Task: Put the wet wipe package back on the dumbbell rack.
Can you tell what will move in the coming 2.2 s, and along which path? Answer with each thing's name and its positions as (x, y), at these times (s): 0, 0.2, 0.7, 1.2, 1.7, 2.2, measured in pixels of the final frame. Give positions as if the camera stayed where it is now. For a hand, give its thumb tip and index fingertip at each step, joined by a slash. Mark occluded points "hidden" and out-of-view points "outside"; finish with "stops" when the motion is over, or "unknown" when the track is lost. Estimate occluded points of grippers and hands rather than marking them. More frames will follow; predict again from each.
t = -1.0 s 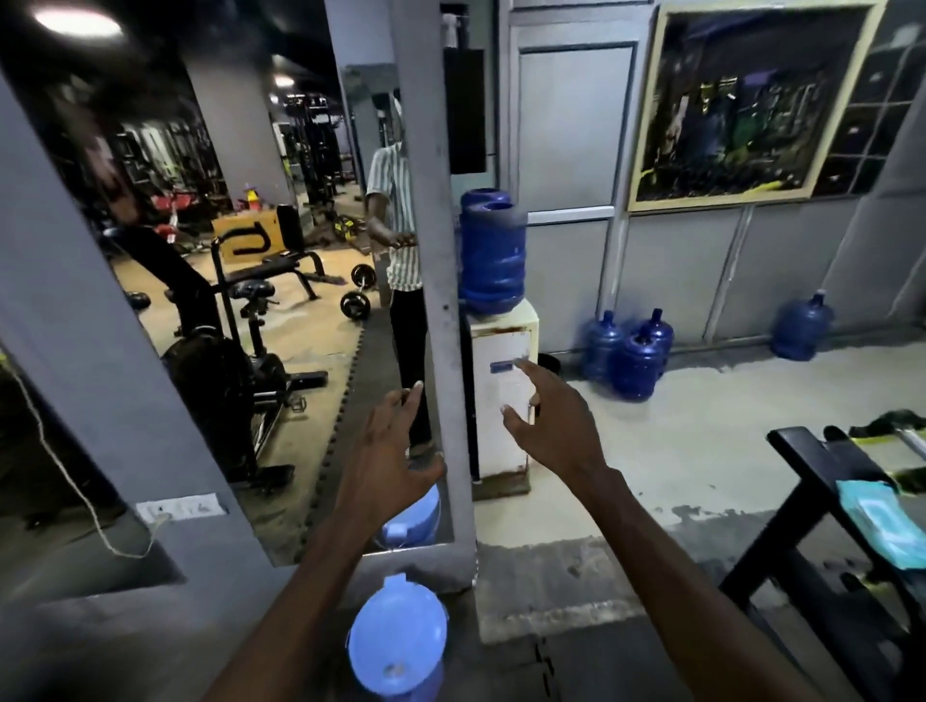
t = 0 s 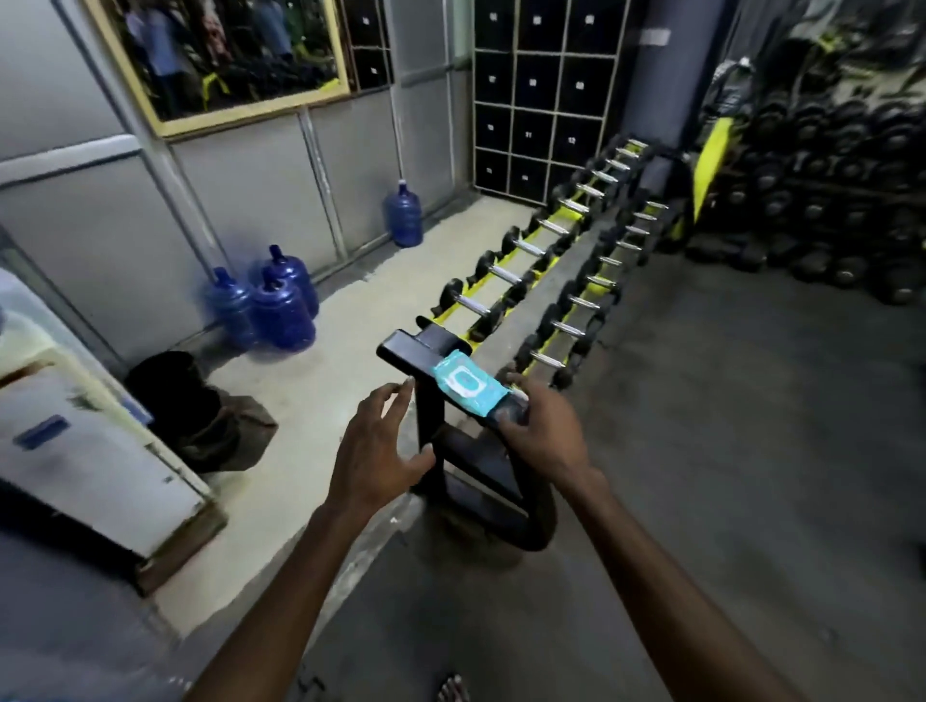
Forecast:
left hand: (433, 450)/(407, 382) (453, 414)/(438, 368) (456, 402)/(448, 366) (465, 392)/(454, 355) (464, 386)/(440, 355) (465, 396)/(465, 384)
right hand: (502, 417)/(508, 381) (516, 398)/(519, 381) (493, 387)/(501, 372) (479, 397)/(487, 387) (483, 406)/(486, 392) (488, 407)/(485, 393)

